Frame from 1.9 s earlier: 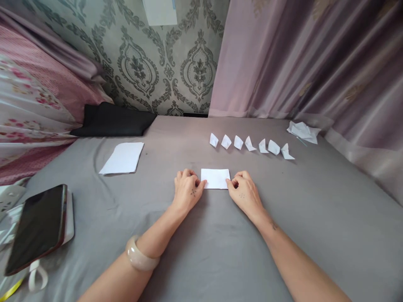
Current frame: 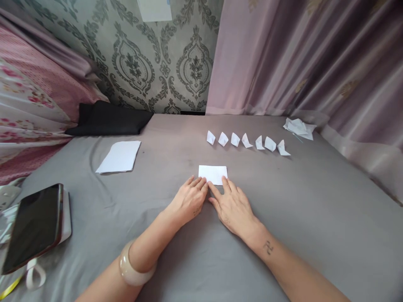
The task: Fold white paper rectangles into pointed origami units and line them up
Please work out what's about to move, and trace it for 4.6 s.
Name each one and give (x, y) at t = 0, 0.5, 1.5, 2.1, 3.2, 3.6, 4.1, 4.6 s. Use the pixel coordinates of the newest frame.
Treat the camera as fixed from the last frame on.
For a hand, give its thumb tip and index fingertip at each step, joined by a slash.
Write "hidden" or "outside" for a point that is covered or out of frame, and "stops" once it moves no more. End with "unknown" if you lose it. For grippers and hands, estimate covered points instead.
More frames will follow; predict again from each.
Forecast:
white paper sheet: (213, 174) (213, 175) (213, 175) (216, 179) (213, 186) (213, 185) stops
left hand: (203, 196)/(210, 187) (195, 196)/(203, 186) (204, 190)/(209, 188) (204, 189)/(213, 181) (205, 192)/(210, 191) (206, 195)/(207, 198) (207, 188)/(206, 191) (208, 186)/(205, 191)
right hand: (213, 198)/(210, 182) (212, 199)/(214, 183) (226, 176)/(222, 164) (229, 177)/(226, 176) (227, 193)/(213, 190) (229, 193)/(217, 193) (222, 184)/(224, 195) (222, 180)/(223, 190)

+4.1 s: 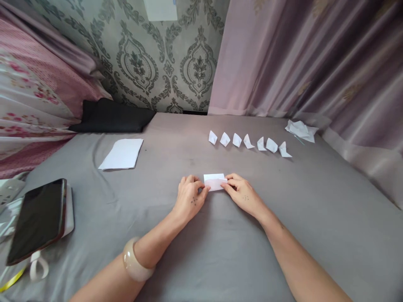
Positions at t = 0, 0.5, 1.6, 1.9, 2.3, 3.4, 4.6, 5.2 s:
left hand: (208, 187)/(207, 190) (209, 185)/(206, 190) (207, 180)/(203, 190) (207, 180)/(203, 190) (206, 180)/(202, 190) (210, 187)/(218, 180) (197, 192)/(208, 187) (200, 201)/(205, 189)
right hand: (223, 183)/(225, 194) (223, 180)/(224, 190) (221, 178)/(226, 186) (221, 178)/(225, 186) (221, 178)/(225, 185) (228, 186)/(220, 175) (216, 195)/(214, 181) (211, 202)/(206, 185)

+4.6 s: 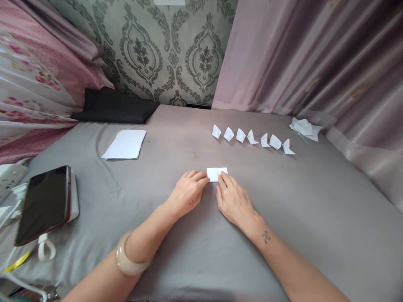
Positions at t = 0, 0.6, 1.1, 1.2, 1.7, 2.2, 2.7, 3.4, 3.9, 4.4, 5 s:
white paper sheet: (216, 174) (216, 174) (217, 174) (217, 175) (218, 174) (223, 175) (216, 171) (211, 170) stops
left hand: (201, 184)/(211, 181) (203, 193)/(208, 182) (201, 192)/(208, 183) (200, 191)/(208, 183) (202, 184)/(207, 183) (211, 184)/(215, 183) (203, 181)/(212, 173) (202, 185)/(211, 182) (206, 182)/(208, 182) (206, 182)/(207, 180) (205, 179)/(206, 180)
right hand: (219, 188)/(217, 175) (214, 195)/(210, 178) (217, 192)/(219, 179) (219, 191)/(222, 178) (231, 183)/(229, 179) (231, 180)/(231, 163) (227, 180)/(218, 179) (224, 183)/(214, 178) (221, 177)/(217, 180) (219, 175)/(219, 177) (219, 174)/(220, 176)

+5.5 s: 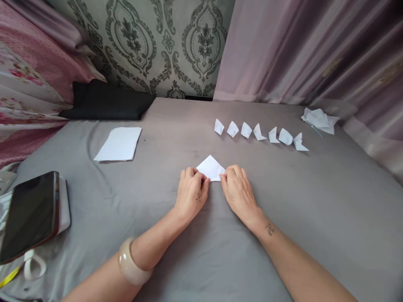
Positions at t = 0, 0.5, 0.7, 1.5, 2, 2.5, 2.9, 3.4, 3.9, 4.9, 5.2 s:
white paper sheet: (211, 169) (211, 169) (212, 169) (215, 171) (214, 170) (212, 171) (211, 180) (214, 181) (218, 180) stops
left hand: (208, 180)/(206, 181) (206, 179)/(205, 181) (205, 179)/(210, 176) (206, 179)/(217, 176) (205, 178)/(206, 166) (197, 172)/(198, 167) (205, 193)/(208, 189) (203, 194)/(212, 192) (212, 191)/(214, 193) (216, 181)/(214, 184) (213, 180)/(207, 183)
right hand: (221, 175)/(223, 177) (222, 175)/(224, 178) (223, 175)/(225, 178) (238, 177)/(231, 174) (209, 194)/(212, 180) (215, 189)/(213, 177) (222, 183)/(217, 180) (221, 188)/(219, 185) (235, 199)/(219, 195) (239, 202)/(217, 195) (236, 202)/(216, 196)

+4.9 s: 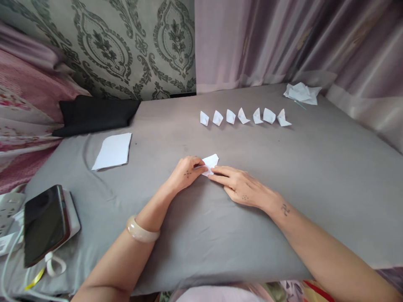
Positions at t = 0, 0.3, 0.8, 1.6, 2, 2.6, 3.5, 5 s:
left hand: (206, 168)/(205, 171) (203, 167)/(199, 171) (200, 167)/(197, 171) (201, 166)/(197, 170) (201, 166)/(197, 170) (217, 200)/(210, 176) (200, 183)/(191, 167) (196, 160)/(201, 157)
right hand: (229, 182)/(208, 179) (227, 182)/(208, 181) (225, 181)/(208, 181) (223, 179)/(207, 181) (224, 180)/(207, 180) (223, 181)/(207, 178) (223, 181)/(207, 180) (213, 180)/(203, 175)

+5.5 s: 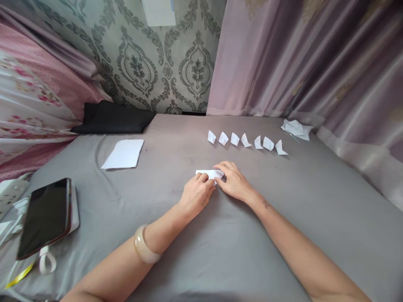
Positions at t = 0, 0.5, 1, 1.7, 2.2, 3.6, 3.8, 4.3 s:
left hand: (215, 186)/(213, 187) (212, 185)/(211, 183) (211, 184)/(211, 184) (203, 175)/(206, 175) (203, 176)/(206, 178) (198, 188)/(206, 179) (195, 189)/(202, 184) (198, 182)/(198, 186)
right hand: (218, 178)/(213, 170) (216, 178)/(211, 170) (215, 177)/(213, 174) (214, 176)/(210, 176) (220, 177)/(212, 178) (208, 189)/(208, 175) (211, 187)/(212, 176) (222, 177)/(224, 184)

